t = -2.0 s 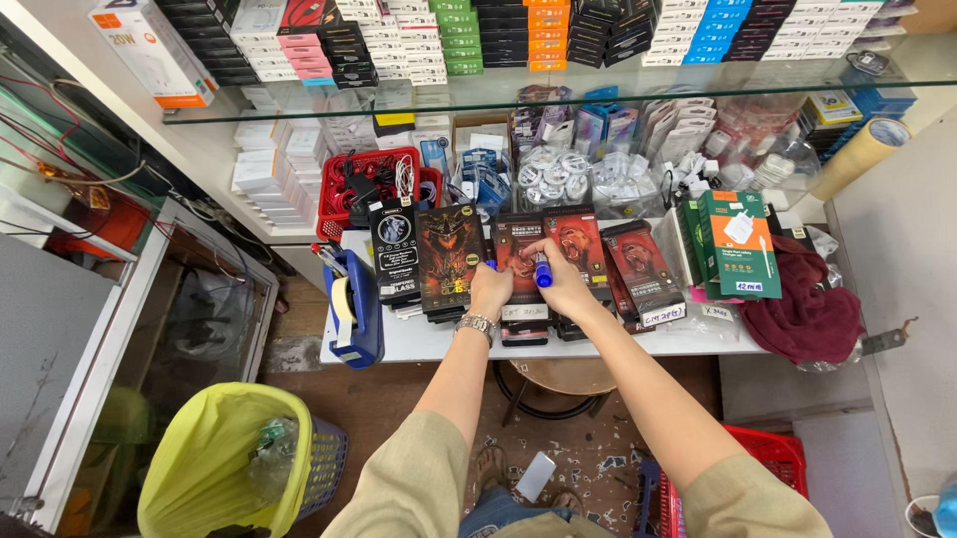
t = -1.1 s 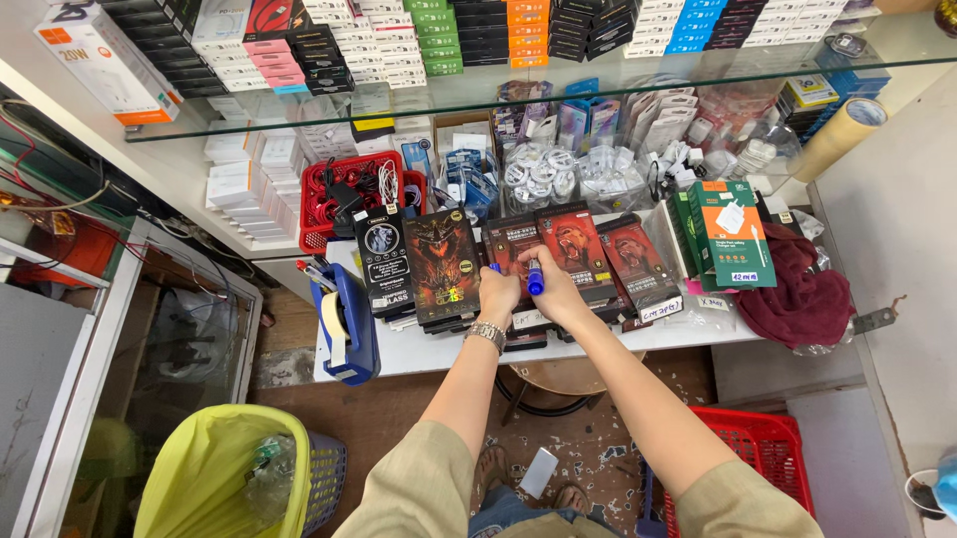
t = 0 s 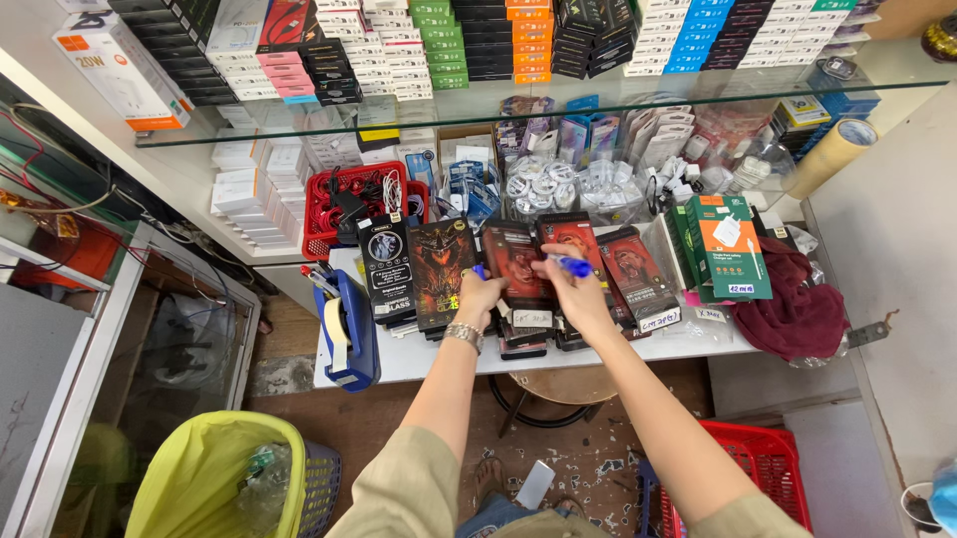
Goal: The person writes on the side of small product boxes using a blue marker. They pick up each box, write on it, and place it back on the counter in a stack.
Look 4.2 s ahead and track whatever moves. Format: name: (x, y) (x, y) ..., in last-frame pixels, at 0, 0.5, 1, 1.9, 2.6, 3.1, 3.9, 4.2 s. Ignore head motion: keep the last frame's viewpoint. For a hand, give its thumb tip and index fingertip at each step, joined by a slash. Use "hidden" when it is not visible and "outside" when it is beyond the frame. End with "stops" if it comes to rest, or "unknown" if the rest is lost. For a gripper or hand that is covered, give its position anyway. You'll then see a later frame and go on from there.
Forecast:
blue marker: (571, 266) (592, 278) (596, 278) (601, 289) (602, 288) (607, 286) (630, 283) (625, 281)
blue marker cap: (478, 272) (447, 269) (482, 259) (492, 263) stops
red box bundle with white label: (517, 273) (484, 257) (520, 246) (528, 253) stops
left hand: (509, 278)/(493, 275) (474, 265)/(462, 267) (505, 252)/(496, 259) (514, 255)/(508, 262) (515, 255)/(509, 264) (516, 254)/(514, 261) stops
right hand: (547, 264)/(544, 251) (560, 279)/(558, 276) (555, 283)/(560, 282) (560, 289)/(567, 285) (562, 289)/(569, 283) (569, 286)/(575, 279) (587, 278)/(592, 274) (586, 279)/(592, 275)

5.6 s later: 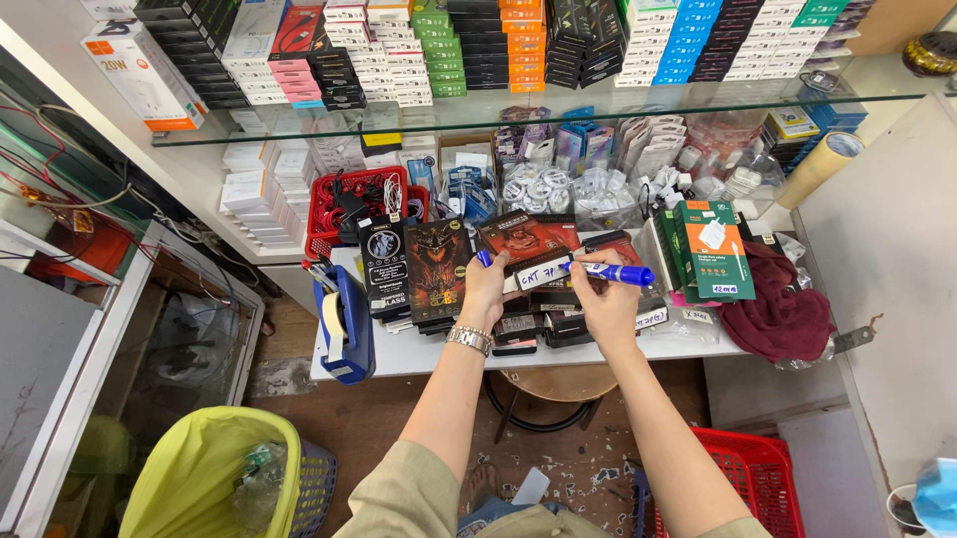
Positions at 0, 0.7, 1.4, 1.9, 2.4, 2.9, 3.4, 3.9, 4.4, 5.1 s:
blue marker: (610, 272) (610, 272) (638, 270) (621, 273) (617, 275) (601, 267) (573, 250) (574, 216) (687, 241) (653, 267)
blue marker cap: (484, 259) (484, 258) (484, 256) (484, 262) (483, 264) (480, 255) (471, 252) (475, 245) (572, 246) (497, 255)
red box bundle with white label: (522, 251) (522, 251) (530, 251) (526, 255) (525, 257) (530, 251) (518, 251) (523, 243) (620, 240) (630, 271)
left hand: (506, 251)/(507, 253) (506, 251)/(509, 251) (506, 251)/(510, 256) (507, 255)/(504, 263) (505, 257)/(508, 259) (502, 253)/(507, 255) (491, 247)/(502, 250) (495, 240)/(506, 242) (596, 247)/(584, 254) (516, 251)/(504, 256)
right hand: (574, 266)/(579, 264) (574, 267)/(579, 266) (611, 249)/(611, 233) (587, 265)/(585, 263) (584, 267)/(586, 269) (564, 271)/(566, 241) (546, 278)/(547, 229) (541, 232)/(549, 199) (654, 244)/(660, 223) (644, 261)/(650, 245)

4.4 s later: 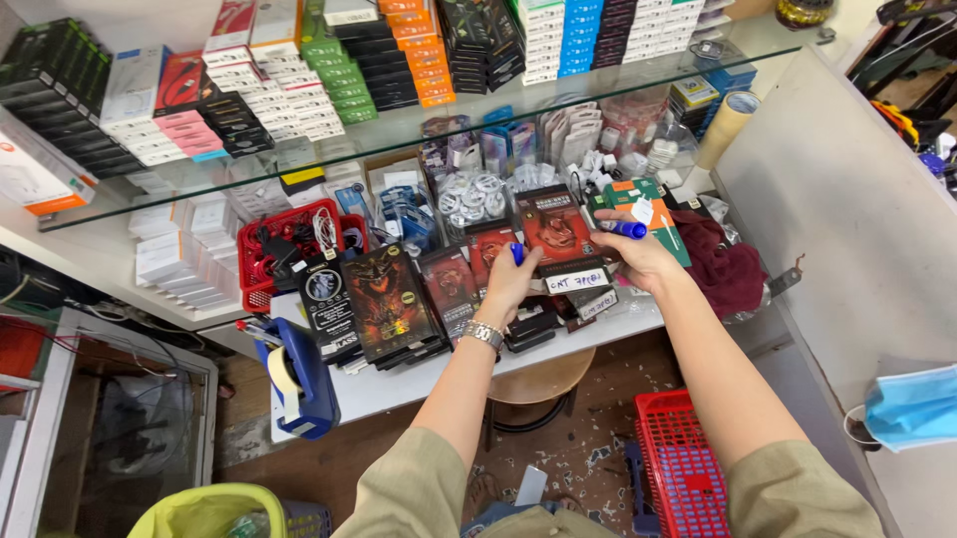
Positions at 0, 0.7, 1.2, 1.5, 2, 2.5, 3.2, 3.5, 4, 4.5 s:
blue marker: (624, 227) (600, 256) (516, 248) (515, 257) (515, 274) (522, 274) (543, 274) (546, 281) (552, 279) (554, 277)
blue marker cap: (517, 253) (446, 276) (441, 301) (445, 296) (450, 294) (406, 291) (435, 276) (444, 276) stops
red box bundle with white label: (561, 239) (588, 258) (557, 272) stops
red lion box bundle: (452, 290) (452, 290) (452, 290) (460, 288) (454, 276) (448, 284) (456, 243) stops
left hand: (540, 249)/(530, 258) (464, 268)/(454, 276) (457, 300)/(438, 308) (465, 298)/(440, 304) (474, 299)/(447, 299) (431, 291)/(419, 291) (455, 269)/(447, 271) (464, 268)/(457, 275) stops
right hand: (593, 237)/(596, 214) (591, 252)/(593, 235) (491, 249)/(494, 240) (492, 260)/(492, 251) (497, 274)/(498, 263) (505, 273)/(503, 259) (503, 282)/(509, 280) (507, 287)/(513, 281) (510, 284)/(516, 281) (513, 281)/(518, 278)

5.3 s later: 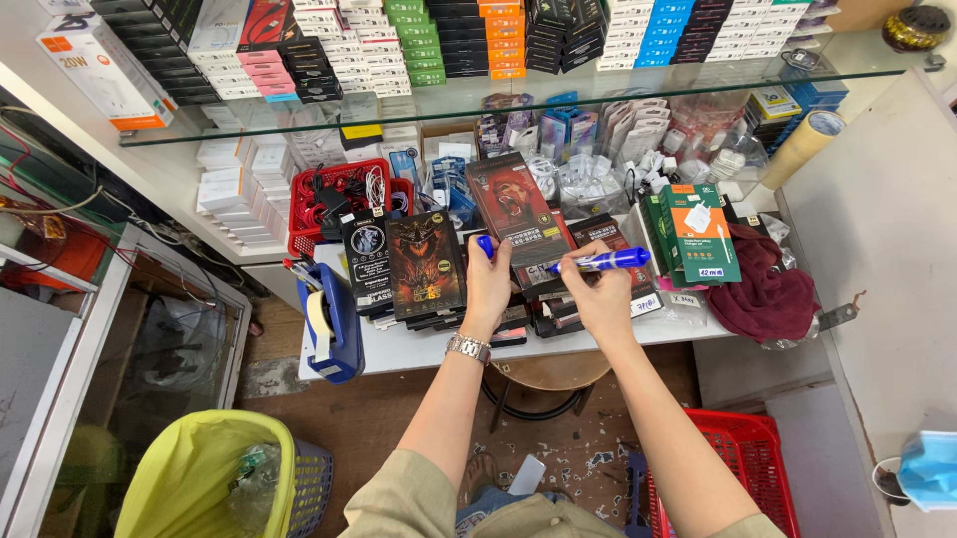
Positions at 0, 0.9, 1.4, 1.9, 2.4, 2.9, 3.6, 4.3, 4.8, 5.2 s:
blue marker: (606, 260) (597, 266) (596, 266) (602, 262) (627, 257) (611, 261) (619, 257) (620, 257) (620, 256) (640, 260)
right hand: (564, 260)/(568, 260) (558, 265)/(562, 265) (557, 266)/(561, 266) (561, 263)/(565, 264) (580, 255)/(584, 256) (570, 261)/(573, 262) (575, 256)/(580, 257) (577, 254)/(581, 255) (579, 255)/(584, 255) (603, 243)/(605, 226)

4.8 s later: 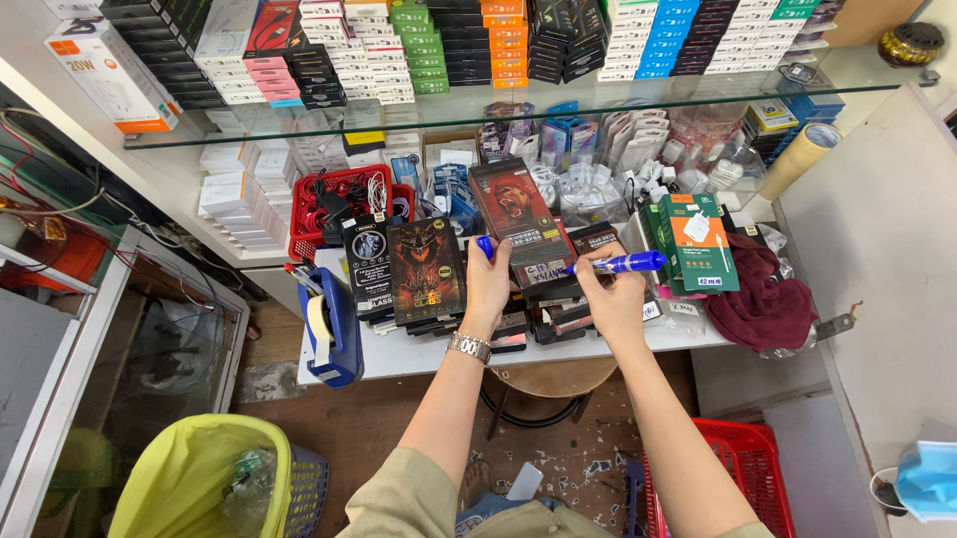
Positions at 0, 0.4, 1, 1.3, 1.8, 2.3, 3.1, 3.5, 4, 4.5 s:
blue marker: (621, 263) (640, 267) (608, 240) (618, 233) (700, 235) (653, 254) (590, 247) (592, 255) (571, 268) (576, 262)
blue marker cap: (486, 247) (482, 248) (489, 250) (492, 250) (583, 247) (471, 270) (488, 280) (483, 281) (463, 255) (469, 257)
red lion box bundle: (520, 223) (521, 227) (531, 239) (538, 242) (616, 236) (609, 266) (612, 256) (621, 265) stops
red lion box bundle: hidden hidden hidden hidden (503, 277) (503, 277) (491, 271) (496, 271) (489, 263) (504, 234)
left hand: (509, 240)/(503, 242) (504, 241)/(499, 246) (510, 245)/(516, 247) (509, 246)/(528, 243) (607, 250)/(601, 251) (491, 263)/(481, 274) (504, 283)/(481, 289) (499, 286)/(475, 284) (480, 260)/(466, 258) (493, 251)/(485, 255)
right hand: (580, 261)/(585, 262) (604, 250)/(606, 233) (575, 242)/(586, 210) (578, 235)/(589, 205) (662, 236)/(665, 224) (635, 262)/(643, 243) (567, 245)/(568, 235) (568, 251)/(570, 243) (551, 264)/(558, 251) (553, 255)/(558, 240)

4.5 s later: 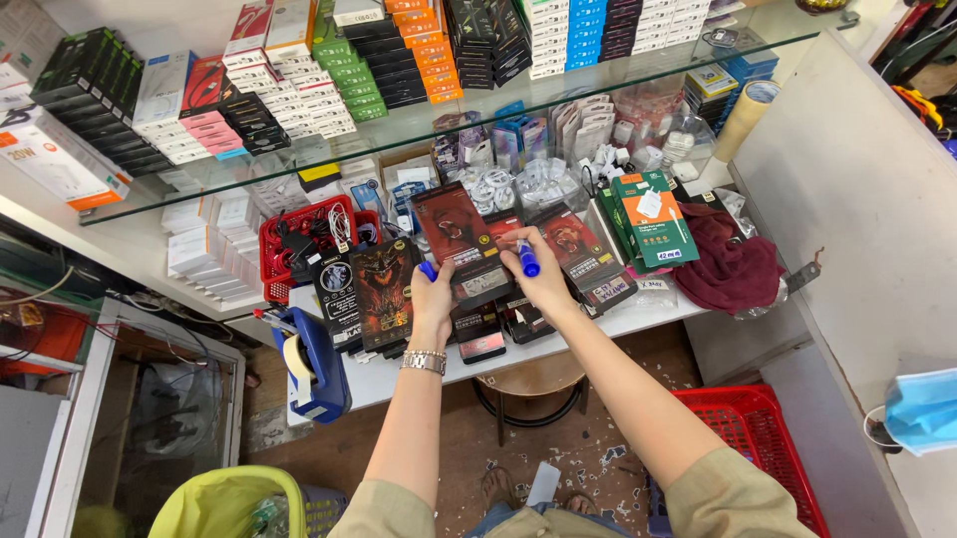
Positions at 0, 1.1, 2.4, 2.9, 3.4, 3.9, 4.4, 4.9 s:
blue marker: (526, 259) (534, 261) (514, 241) (562, 252) (666, 226) (641, 269) (594, 252) (303, 364)
blue marker cap: (428, 271) (426, 279) (467, 270) (522, 275) (622, 226) (617, 249) (584, 268) hidden
red lion box bundle: (585, 257) (585, 257) (585, 257) (585, 257) (595, 251) (573, 241) (567, 248) (567, 248)
red lion box bundle: (461, 242) (466, 243) (458, 284) (469, 297) stops
left hand: (450, 261)/(444, 266) (447, 266)/(443, 276) (478, 279)/(468, 266) (527, 285)/(513, 277) (612, 264)/(595, 232) (596, 295)/(594, 269) (590, 280)/(572, 245) (319, 368)/(312, 365)
right hand: (503, 256)/(505, 241) (510, 264)/(506, 245) (490, 239)/(498, 249) (537, 249)/(541, 264) (671, 221)/(671, 226) (649, 278)/(655, 271) (586, 248)/(587, 255) (381, 345)/(377, 351)

